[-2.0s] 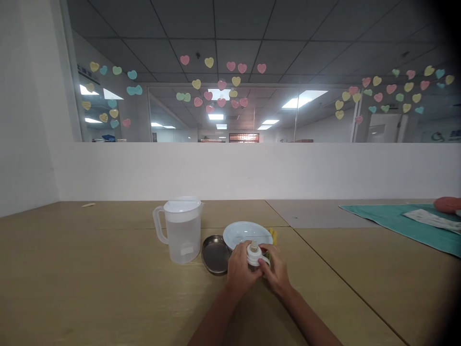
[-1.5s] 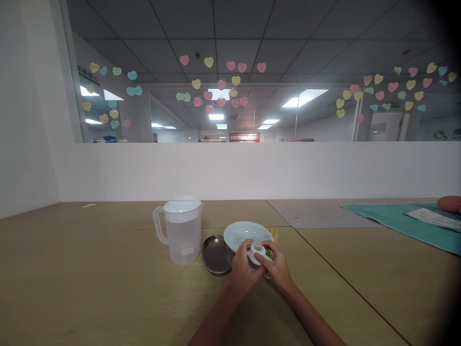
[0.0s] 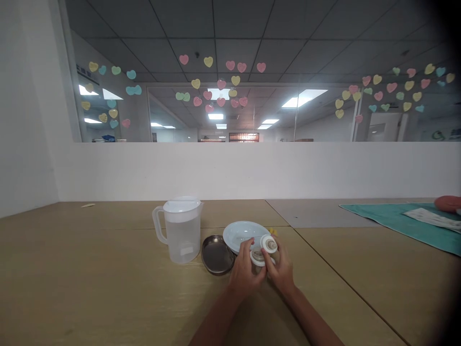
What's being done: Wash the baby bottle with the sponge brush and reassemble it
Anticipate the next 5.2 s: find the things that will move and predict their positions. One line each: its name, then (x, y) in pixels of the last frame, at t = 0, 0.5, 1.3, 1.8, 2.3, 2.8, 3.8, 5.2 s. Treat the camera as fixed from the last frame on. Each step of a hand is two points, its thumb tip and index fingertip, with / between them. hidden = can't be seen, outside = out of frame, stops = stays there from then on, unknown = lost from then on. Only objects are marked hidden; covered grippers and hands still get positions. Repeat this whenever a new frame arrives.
clear baby bottle with white handles: (258, 267) (259, 267) (258, 267) (259, 266) (259, 269) (256, 271) (257, 277) (257, 277)
white bottle collar ring: (269, 244) (282, 234) (269, 231) (263, 236) (264, 233) (262, 241) (251, 239) (250, 244)
translucent bottle nipple: (271, 244) (270, 239) (269, 232) (265, 234) (260, 235) (257, 241) (245, 243) (242, 250)
left hand: (263, 265)/(255, 240) (265, 266)/(256, 241) (267, 267)/(259, 242) (267, 267)/(259, 242) (250, 254)/(250, 243) (259, 259)/(256, 240) (248, 243)/(246, 238) (245, 248)/(246, 246)
right hand: (265, 252)/(269, 238) (272, 237)/(289, 233) (264, 233)/(271, 226) (258, 238)/(261, 238) (264, 237)/(262, 227) (261, 242)/(257, 233) (252, 246)/(250, 241) (251, 252)/(246, 236)

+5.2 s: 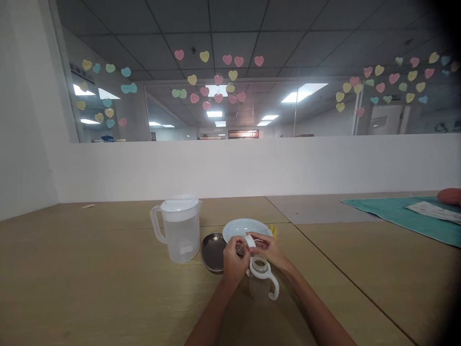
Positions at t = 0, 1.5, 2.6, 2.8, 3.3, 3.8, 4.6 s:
clear baby bottle with white handles: (259, 279) (259, 279) (255, 269) stops
clear plastic pitcher with white lid: (181, 229) (181, 229) (181, 229) (181, 229) (181, 229) (184, 228) (215, 224)
left hand: (245, 247)/(246, 244) (239, 244)/(245, 240) (262, 262)/(255, 243) (242, 248)/(239, 235) (171, 235)/(157, 233) (165, 207)/(163, 214) (223, 191)/(214, 203)
right hand: (250, 251)/(246, 234) (260, 240)/(263, 241) (265, 237)/(266, 239) stops

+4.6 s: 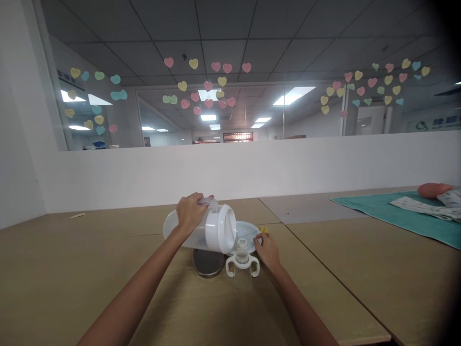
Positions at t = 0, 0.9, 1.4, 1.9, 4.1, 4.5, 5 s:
clear plastic pitcher with white lid: (202, 229) (199, 230) (177, 239) (171, 240) stops
yellow sponge brush with green handle: (264, 231) (264, 231) (264, 231) (264, 231) hidden (245, 226) (244, 224)
left hand: (211, 196)/(203, 208) (196, 199)/(193, 208) (154, 219)/(152, 226) (146, 226)/(142, 228) (226, 241)/(227, 234) (222, 237)/(221, 234) (221, 235)/(218, 234)

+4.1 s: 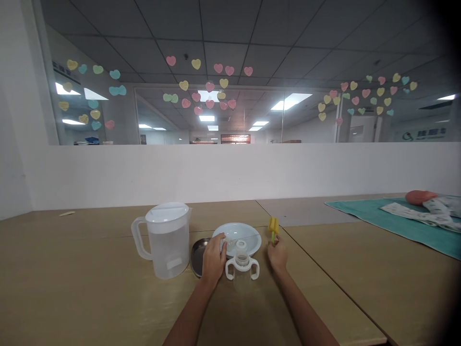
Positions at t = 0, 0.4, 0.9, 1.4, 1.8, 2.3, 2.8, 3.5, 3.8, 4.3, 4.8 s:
left hand: (225, 243)/(226, 236) (222, 239)/(220, 236) (220, 237)/(217, 236) (218, 237)/(215, 234) (218, 238)/(217, 233) (231, 245)/(232, 249) (234, 246)/(236, 254) (220, 239)/(218, 238) (222, 237)/(219, 236) (220, 236)/(223, 237) (220, 238)/(224, 241)

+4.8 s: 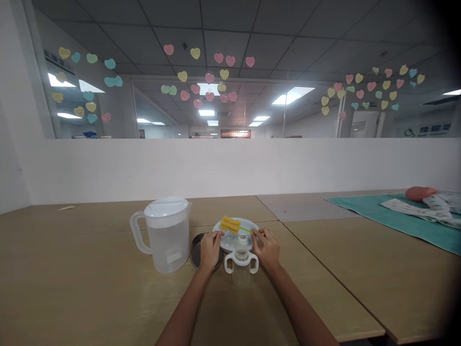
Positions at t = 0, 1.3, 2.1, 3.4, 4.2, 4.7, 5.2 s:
translucent bottle nipple: (219, 231) (217, 229) (204, 221) hidden hidden hidden hidden
clear plastic bottle cap: hidden hidden hidden hidden hidden (226, 236) (222, 228)
left hand: (220, 232)/(224, 235) (220, 232)/(219, 232) (205, 227)/(207, 225) (226, 240)/(226, 243) (227, 241)/(228, 246) (228, 242)/(227, 230) (224, 237)/(220, 222)
right hand: (254, 235)/(251, 231) (255, 235)/(251, 233) (258, 233)/(253, 232) (258, 230)/(257, 232) (260, 229)/(258, 228) (263, 227)/(263, 226) (262, 227)/(262, 227)

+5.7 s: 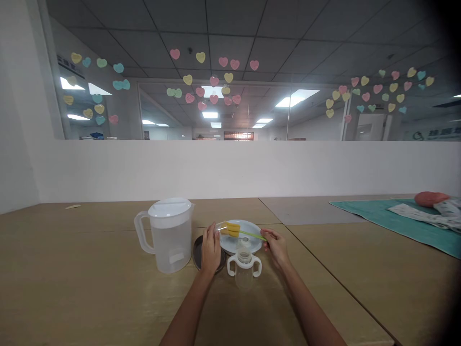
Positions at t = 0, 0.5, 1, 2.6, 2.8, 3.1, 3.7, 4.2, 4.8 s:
yellow sponge brush with green handle: (239, 232) (240, 238) (242, 234) hidden (249, 221) (244, 228) (245, 230) (244, 232) (245, 228)
clear plastic bottle cap: (224, 229) (227, 237) (229, 233) (203, 240) stops
thin bottle straw with white weight: hidden hidden hidden hidden (238, 237) (225, 230) (218, 238) (212, 256) (212, 256)
left hand: (217, 232)/(217, 222) (222, 233)/(225, 235) (228, 235)/(225, 228) unknown

